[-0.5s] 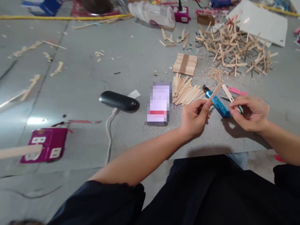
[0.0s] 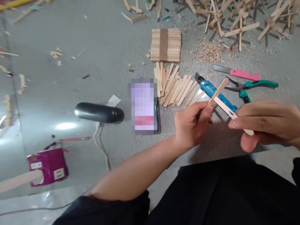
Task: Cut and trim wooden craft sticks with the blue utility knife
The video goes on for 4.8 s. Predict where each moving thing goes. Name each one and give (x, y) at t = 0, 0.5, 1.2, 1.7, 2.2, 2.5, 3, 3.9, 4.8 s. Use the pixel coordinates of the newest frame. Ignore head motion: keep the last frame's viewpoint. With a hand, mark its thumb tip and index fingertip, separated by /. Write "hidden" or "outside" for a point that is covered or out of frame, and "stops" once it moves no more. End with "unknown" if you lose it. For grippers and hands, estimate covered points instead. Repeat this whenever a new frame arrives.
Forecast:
wooden craft stick: (216, 95) (214, 94) (223, 110) (229, 123) (231, 127) (225, 121) (211, 108) (213, 102) (206, 119)
slotted wooden craft stick: (238, 108) (233, 115) (219, 119) (222, 148) (220, 153) (221, 134) (223, 124) (225, 111) (222, 125)
left hand: (213, 106)/(215, 111) (212, 107)/(216, 113) (212, 117)/(220, 104) (218, 136)/(225, 128) (221, 135)/(221, 129) (217, 128)/(224, 121) (214, 121)/(210, 90) (220, 119)/(216, 98) (211, 110)/(202, 120)

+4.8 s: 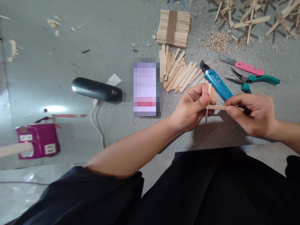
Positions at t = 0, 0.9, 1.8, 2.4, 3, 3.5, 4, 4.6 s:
blue utility knife: (218, 83) (218, 83) (218, 83) (218, 83) (218, 83) (218, 83) (222, 85) (224, 78)
wooden craft stick: (208, 103) (218, 92) (224, 97) (219, 94) (221, 98) (214, 110) (205, 113) (205, 113)
slotted wooden craft stick: (223, 108) (229, 100) (227, 105) (219, 102) (218, 104) (214, 103) (207, 114) (207, 114)
left hand: (215, 91)/(203, 106) (221, 102)/(216, 84) (225, 114)/(219, 106) (223, 111)/(216, 102) (225, 111)/(219, 103) (199, 93)/(202, 87) (197, 75)/(199, 65) (199, 81)/(203, 76)
right hand: (226, 109)/(223, 115) (231, 100)/(225, 105) (226, 109)/(218, 116) (225, 104)/(225, 113) (226, 103)/(224, 112) (228, 103)/(216, 100) (219, 99)/(217, 91) (228, 87)/(227, 81)

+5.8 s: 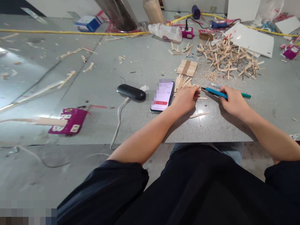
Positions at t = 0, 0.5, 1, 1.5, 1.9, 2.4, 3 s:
blue utility knife: (216, 92) (220, 85) (219, 86) (222, 82) (221, 82) (219, 94) (230, 83)
wooden craft stick: (199, 119) (199, 119) (199, 119) (191, 115) (185, 111) (181, 108) (181, 108)
slotted wooden craft stick: (200, 115) (200, 115) (200, 115) (193, 112) (189, 110) (181, 106) (181, 106)
wooden craft stick: (202, 98) (198, 107) (203, 98) (210, 129) (210, 127) (210, 125) (212, 125)
left hand: (193, 97)/(198, 96) (185, 104)/(195, 103) (194, 99)/(201, 98) (204, 124)/(207, 125) (184, 107)/(187, 107) (206, 126)/(207, 127) (204, 127)/(210, 126)
right hand: (220, 97)/(219, 95) (224, 92)/(222, 88) (223, 92)/(221, 89) (225, 89)/(224, 85) (224, 89)/(223, 84) (220, 93)/(222, 92) (238, 80)/(241, 86)

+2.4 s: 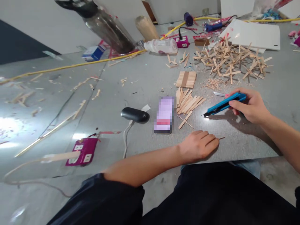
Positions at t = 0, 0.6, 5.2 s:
blue utility knife: (225, 104) (237, 90) (221, 131)
wooden craft stick: (219, 139) (205, 133) (205, 132)
left hand: (215, 140)/(216, 140) (213, 143)/(219, 143) (210, 147)/(213, 142)
right hand: (226, 103)/(227, 100) (245, 87)/(249, 92) (209, 133)/(205, 121)

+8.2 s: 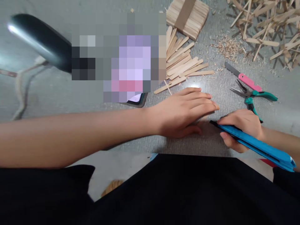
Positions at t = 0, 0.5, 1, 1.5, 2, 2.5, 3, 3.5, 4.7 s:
blue utility knife: (254, 145) (248, 141) (245, 139) (244, 139) (243, 138) (243, 138) (244, 139) (246, 140) (246, 142)
left hand: (203, 130)/(217, 112) (202, 128)/(218, 112) (203, 128)/(218, 110) (202, 124)/(217, 110) (203, 127)/(219, 100) (201, 126)/(220, 106) (200, 124)/(218, 107) (200, 123)/(217, 107) (204, 123)/(216, 111)
right hand: (221, 133)/(217, 129) (219, 131)/(215, 125) (219, 128)/(215, 124) (219, 128)/(215, 122) (218, 129)/(214, 124) (218, 129)/(214, 123) (218, 129)/(213, 122) (219, 129)/(211, 122) (220, 131)/(213, 126)

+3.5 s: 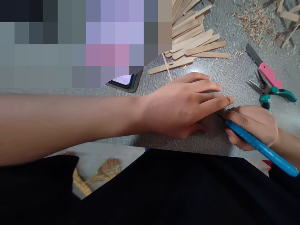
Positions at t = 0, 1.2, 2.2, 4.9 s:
blue utility knife: (259, 146) (260, 149) (264, 141) hidden
left hand: (206, 119)/(229, 103) (212, 120)/(226, 107) (203, 148)/(216, 118) (196, 155)/(219, 117)

